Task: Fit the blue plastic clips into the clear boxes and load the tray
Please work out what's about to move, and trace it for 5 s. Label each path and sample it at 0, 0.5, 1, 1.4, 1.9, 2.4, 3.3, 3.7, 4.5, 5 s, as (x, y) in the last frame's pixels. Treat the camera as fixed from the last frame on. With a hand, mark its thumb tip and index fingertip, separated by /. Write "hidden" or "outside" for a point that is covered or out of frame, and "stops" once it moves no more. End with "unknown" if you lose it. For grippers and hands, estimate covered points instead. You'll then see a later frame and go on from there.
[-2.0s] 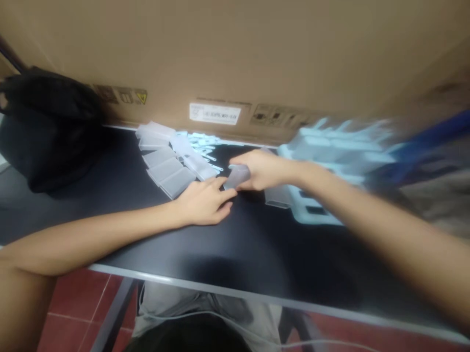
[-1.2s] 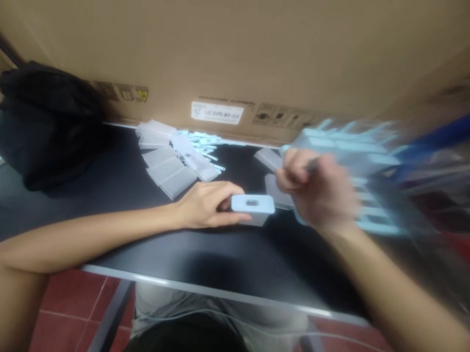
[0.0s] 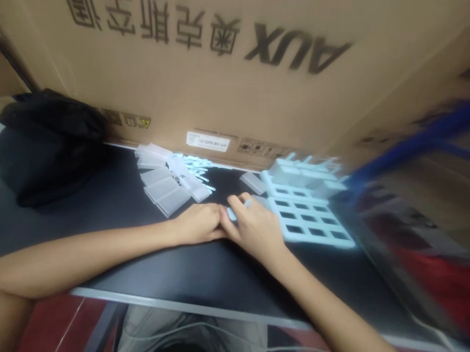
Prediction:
left hand: (231, 234)/(223, 224) (230, 229)/(223, 226) (222, 225)/(220, 226) (218, 223)/(217, 224) (216, 224)/(217, 224) (216, 223)/(218, 223) (216, 223)/(218, 223) (216, 224)/(218, 223) (220, 223)/(214, 215) (221, 223)/(216, 217)
right hand: (222, 209)/(227, 207) (308, 174)/(312, 173) (310, 174)/(313, 168) (308, 174)/(323, 159) (305, 177)/(320, 161) (299, 178)/(316, 162) (299, 175)/(301, 167) (297, 176)/(300, 168) (237, 195)/(223, 186) (230, 201)/(213, 192)

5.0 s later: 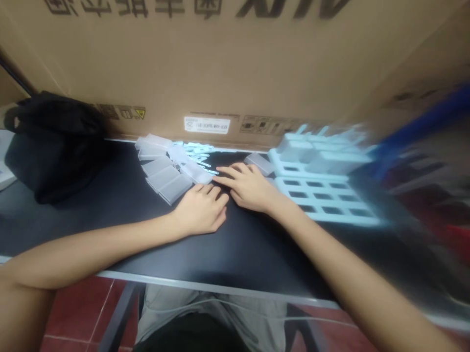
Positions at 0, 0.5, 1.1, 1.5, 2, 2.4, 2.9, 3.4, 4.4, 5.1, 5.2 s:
clear plastic box: hidden hidden (255, 187) (248, 201) (236, 208) (236, 207) (246, 199) (238, 226) (231, 204) (223, 193) (223, 192)
blue slotted lid: hidden (232, 190) (238, 220) (233, 215) (227, 219) (229, 217) (224, 205) (237, 213) (236, 195) (224, 183) (223, 181)
blue plastic stick clip: hidden hidden (212, 172) (212, 172) (212, 172) (212, 172) (212, 172) (211, 174) (245, 174) (226, 174) (224, 172)
left hand: (224, 208)/(219, 203) (225, 207)/(221, 200) (231, 220)/(226, 214) (227, 219)/(227, 210) (230, 223)/(224, 205) (229, 223)/(224, 203) (228, 212)/(221, 193) (230, 227)/(253, 226) (238, 215)/(223, 200) (228, 202)/(220, 194) (226, 199)/(219, 191)
right hand: (233, 186)/(216, 179) (246, 185)/(243, 190) (245, 199)/(254, 183) (248, 209)/(242, 188) (242, 216)/(238, 207) (243, 216)/(243, 210) (240, 211)/(246, 205) (220, 177)/(218, 174) (236, 178)/(242, 184) (214, 189)/(221, 152) (212, 188)/(220, 161)

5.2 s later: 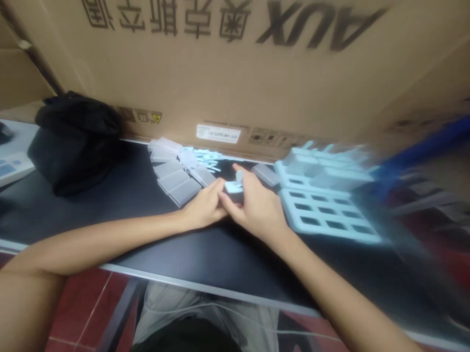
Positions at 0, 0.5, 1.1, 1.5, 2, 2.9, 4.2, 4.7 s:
clear plastic box: (234, 198) hidden hidden hidden hidden (302, 175) stops
clear plastic box: (265, 175) (265, 175) (265, 175) (265, 175) (265, 175) hidden (269, 186) (251, 209)
left hand: (235, 205)/(228, 196) (241, 227)/(245, 216) (238, 230)/(242, 231) (237, 231)/(240, 233) (234, 221)/(234, 218) (235, 223)/(233, 218) (237, 222)/(235, 210) (237, 223)/(236, 206)
right hand: (224, 192)/(232, 167) (303, 161)/(319, 152) (310, 163)/(315, 159) (309, 163)/(310, 161) (306, 160)/(325, 144) (219, 159)/(211, 156) (264, 186)/(261, 177) (248, 211)/(241, 203)

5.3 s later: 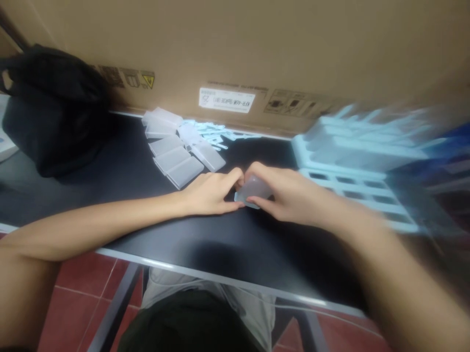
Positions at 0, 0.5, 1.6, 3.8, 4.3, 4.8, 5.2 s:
clear plastic box: (254, 191) (254, 186) (236, 182) hidden (406, 178) (418, 174) (418, 174)
blue slotted lid: (243, 200) (238, 198) (244, 185) hidden (419, 167) (430, 166) (430, 166)
blue plastic stick clip: hidden hidden (260, 130) hidden (445, 160) (450, 159) (455, 158)
clear plastic box: (210, 157) (210, 157) (210, 157) (210, 157) (210, 157) (205, 154) (232, 173)
left hand: (242, 205)/(239, 186) (241, 202)/(243, 180) (253, 202)/(249, 184) (254, 255)/(257, 257) (260, 253)/(260, 244) (236, 195)/(240, 182) (243, 210)/(244, 203)
right hand: (252, 197)/(249, 188) (252, 199)/(258, 185) (255, 137)/(251, 136) unknown

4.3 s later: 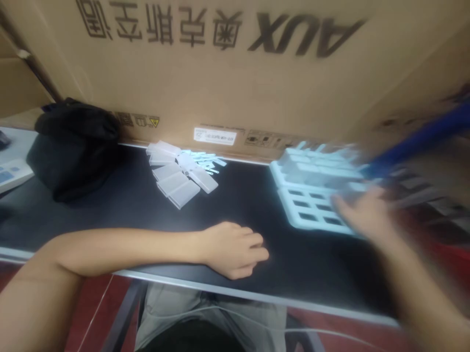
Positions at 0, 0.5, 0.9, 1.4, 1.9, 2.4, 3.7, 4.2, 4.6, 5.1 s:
clear plastic box: (204, 180) (203, 177) (227, 192) (240, 200) (233, 199) (228, 203) (234, 230) (230, 209) (238, 202) (235, 200)
blue slotted lid: hidden hidden (224, 159) (237, 173) (246, 192) (237, 202) (241, 230) (241, 209) (244, 196) (238, 194)
blue plastic stick clip: hidden hidden hidden hidden hidden hidden (211, 172) (222, 179) (258, 163) (251, 181)
left hand: (255, 265)/(254, 257) (231, 213)/(233, 201) (237, 226)/(237, 220) (242, 221)/(236, 204) (235, 210)/(233, 193) (245, 213)/(239, 194) (243, 243)/(243, 222) (246, 233)/(245, 199) (237, 208)/(242, 192) (239, 209)/(237, 192)
right hand: (331, 191)/(360, 180) (319, 178)/(327, 161) (225, 167)/(223, 165) (243, 176)/(240, 171) (244, 193)/(244, 193) (233, 194)/(239, 217) (218, 174)/(213, 173) (226, 185)/(228, 185) (248, 173)/(248, 170) (246, 196)/(249, 193)

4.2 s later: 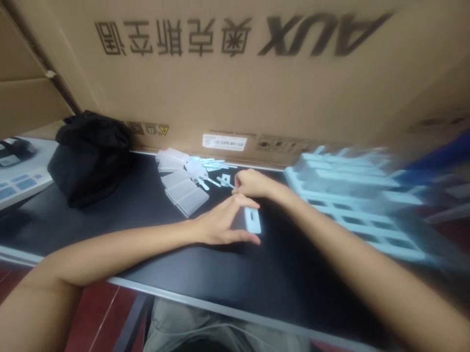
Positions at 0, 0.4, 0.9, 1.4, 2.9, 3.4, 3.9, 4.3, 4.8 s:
clear plastic box: (241, 220) (250, 212) (246, 210) (265, 210) hidden (370, 200) stops
blue slotted lid: (253, 220) (256, 206) (250, 203) (274, 201) hidden (375, 191) stops
blue plastic stick clip: (231, 186) (271, 170) (264, 189) (278, 194) hidden hidden hidden hidden hidden
clear plastic box: hidden hidden hidden hidden (194, 170) (194, 170) (209, 190) (222, 208) (288, 200)
blue slotted lid: (225, 179) (225, 179) (225, 179) (225, 179) (225, 179) (225, 179) (241, 186) (260, 210) (270, 217)
left hand: (259, 247)/(257, 209) (249, 219)/(253, 201) (250, 220)/(248, 200) (249, 218)/(246, 197) (247, 244)/(255, 251) (246, 230)/(243, 219) (204, 170)/(200, 166) (215, 216)/(211, 205) (273, 230)/(273, 196)
right hand: (236, 193)/(238, 193) (260, 180)/(259, 178) (258, 206)/(262, 203) (266, 210)/(265, 204) unknown

